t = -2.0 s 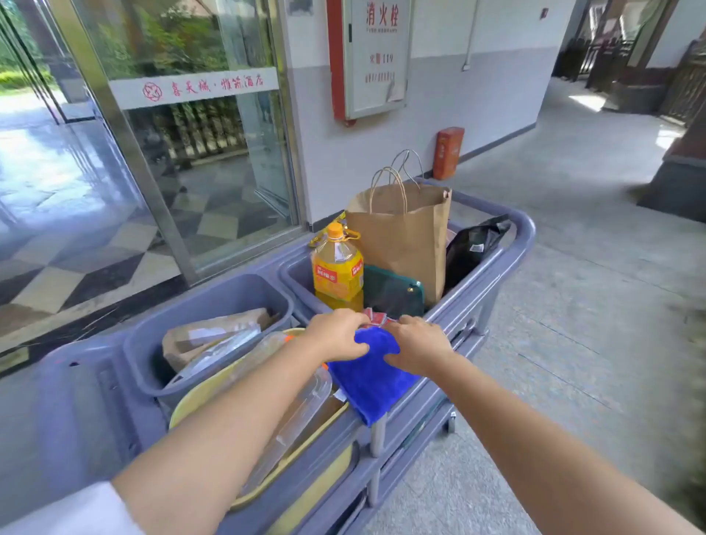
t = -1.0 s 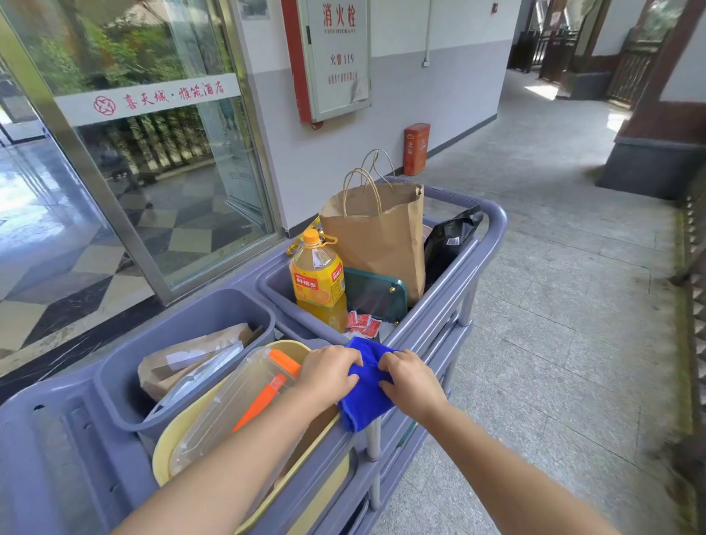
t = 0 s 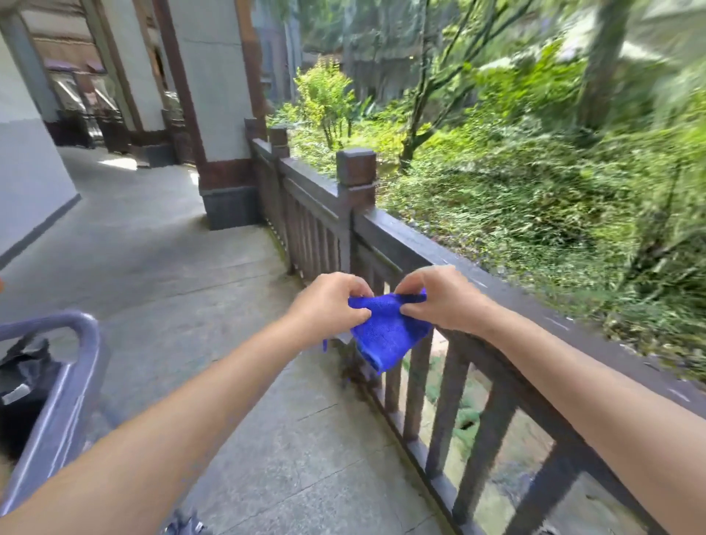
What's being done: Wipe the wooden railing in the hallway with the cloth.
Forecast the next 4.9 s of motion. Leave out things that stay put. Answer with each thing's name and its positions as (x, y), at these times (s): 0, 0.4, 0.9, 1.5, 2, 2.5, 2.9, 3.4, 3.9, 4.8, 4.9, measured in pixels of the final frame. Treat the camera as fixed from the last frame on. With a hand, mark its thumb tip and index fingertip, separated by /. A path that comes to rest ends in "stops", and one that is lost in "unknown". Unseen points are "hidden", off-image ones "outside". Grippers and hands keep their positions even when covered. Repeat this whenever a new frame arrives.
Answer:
blue cleaning cloth: (387, 329) (515, 293) outside outside outside (660, 397) outside (545, 322) (517, 306) (434, 256) (432, 253)
left hand: (362, 312)/(374, 305) (497, 272)/(507, 266) outside outside outside (672, 400)/(698, 375) outside (567, 330)/(582, 318) (545, 315)/(556, 301) (451, 257)/(458, 246) (444, 256)/(457, 250)
right hand: (405, 306)/(395, 301) (541, 273)/(534, 267) outside outside outside (683, 397)/outside outside (622, 362)/(659, 355) (553, 316)/(581, 327) (458, 261)/(479, 261) (452, 257)/(475, 261)

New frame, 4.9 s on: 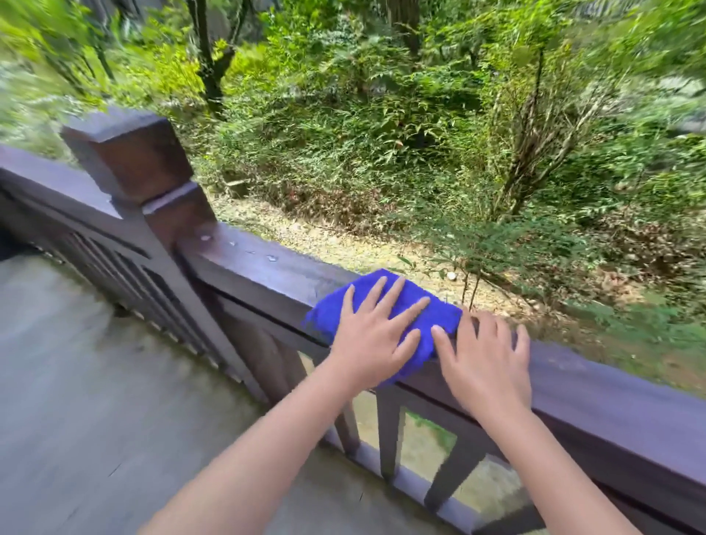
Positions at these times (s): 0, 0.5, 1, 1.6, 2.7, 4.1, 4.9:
blue cleaning cloth: (384, 322) (266, 270) (254, 263) (210, 248) (228, 270) (3, 240) (72, 168)
left hand: (415, 327)/(424, 297) (279, 271)/(295, 248) (273, 260)/(287, 238) (218, 237)/(215, 217) (218, 282)/(223, 257) outside/(8, 218) (68, 150)/(80, 147)
right hand: (436, 329)/(463, 309) (314, 289)/(350, 267) (286, 282)/(326, 277) (270, 273)/(306, 248) (236, 274)/(234, 263) (8, 220)/(4, 221) (79, 155)/(81, 153)

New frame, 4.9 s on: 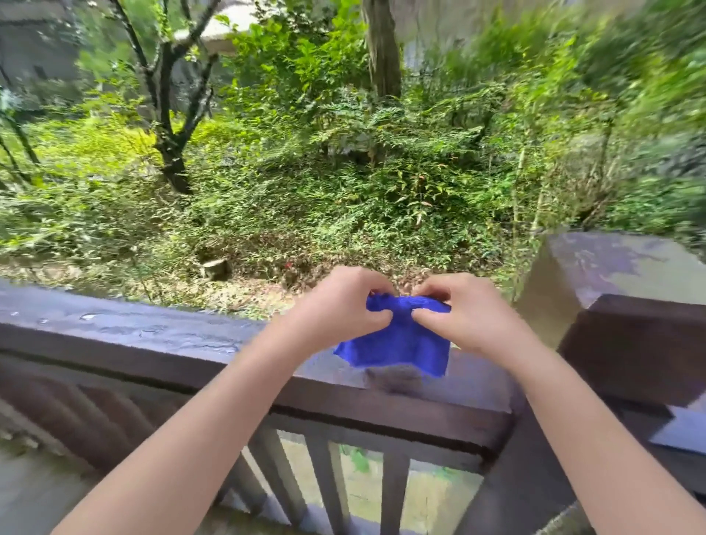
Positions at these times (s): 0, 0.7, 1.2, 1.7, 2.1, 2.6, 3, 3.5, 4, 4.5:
blue cleaning cloth: (396, 336) (417, 361) (414, 364) (291, 349) (369, 361) (219, 330) (132, 320) (116, 315) (61, 307) (33, 300)
left hand: (387, 307)/(395, 295) (397, 378)/(401, 367) (432, 356)/(442, 331) (313, 339)/(324, 317) (397, 367)/(401, 337) (233, 329)/(244, 312) (149, 306)/(161, 298) (127, 316)/(149, 304) (83, 292)/(91, 285) (31, 298)/(60, 295)
right hand: (417, 312)/(408, 306) (428, 375)/(432, 364) (440, 359)/(455, 330) (323, 343)/(336, 315) (430, 362)/(445, 332) (308, 340)/(335, 314) (197, 327)/(230, 304) (182, 324)/(215, 312) (130, 313)/(165, 298) (70, 308)/(113, 300)

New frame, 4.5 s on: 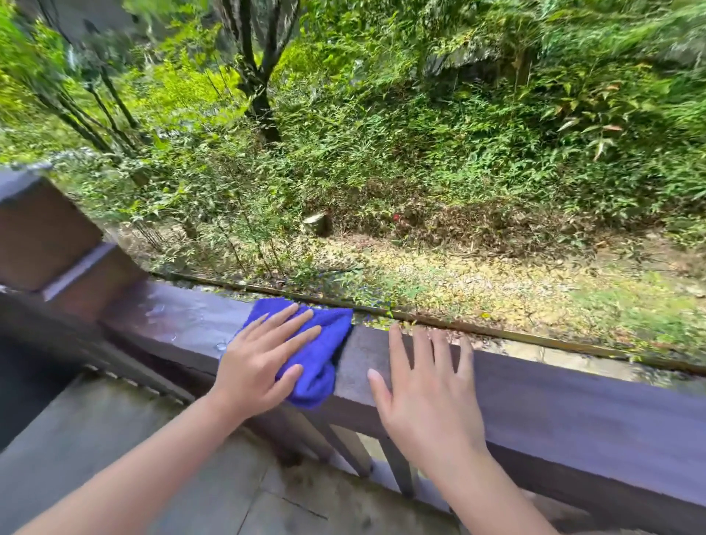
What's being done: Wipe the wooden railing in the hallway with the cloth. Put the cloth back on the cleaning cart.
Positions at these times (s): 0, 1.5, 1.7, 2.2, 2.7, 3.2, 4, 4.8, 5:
blue cleaning cloth: (296, 346) (166, 309) (191, 322) (186, 336) (144, 380) (159, 451) hidden hidden hidden
left hand: (304, 351)/(315, 330) (172, 305)/(170, 287) (209, 325)/(202, 297) (177, 349)/(188, 311) (130, 379)/(152, 354) (157, 419)/(184, 406) unknown
right hand: (377, 371)/(405, 342) (199, 322)/(240, 292) (214, 312)/(232, 278) (187, 347)/(191, 312) (156, 372)/(158, 361) (176, 438)/(179, 420) unknown

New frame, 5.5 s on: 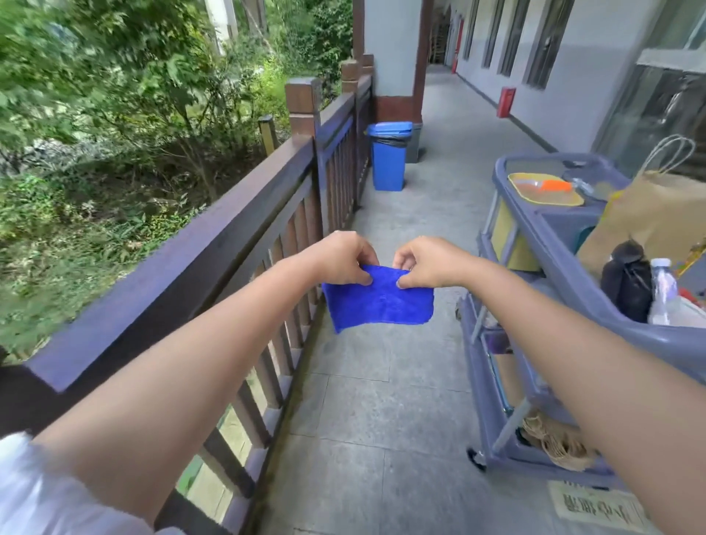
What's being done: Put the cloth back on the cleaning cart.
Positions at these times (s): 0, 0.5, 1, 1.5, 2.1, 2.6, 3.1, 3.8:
blue cleaning cloth: (377, 299) (370, 217) (375, 173) (408, 143) (465, 134) (499, 149) (535, 158) (538, 188)
left hand: (368, 276)/(375, 270) (363, 203)/(368, 201) (372, 161)/(376, 163) (404, 134)/(407, 135) (466, 125)/(471, 126) (504, 139)/(510, 141) (542, 146)/(547, 150) (548, 184)/(551, 189)
right hand: (400, 282)/(396, 277) (383, 208)/(380, 203) (386, 167)/(384, 164) (418, 139)/(416, 137) (475, 129)/(476, 129) (508, 143)/(511, 145) (545, 154)/(549, 155) (541, 189)/(541, 185)

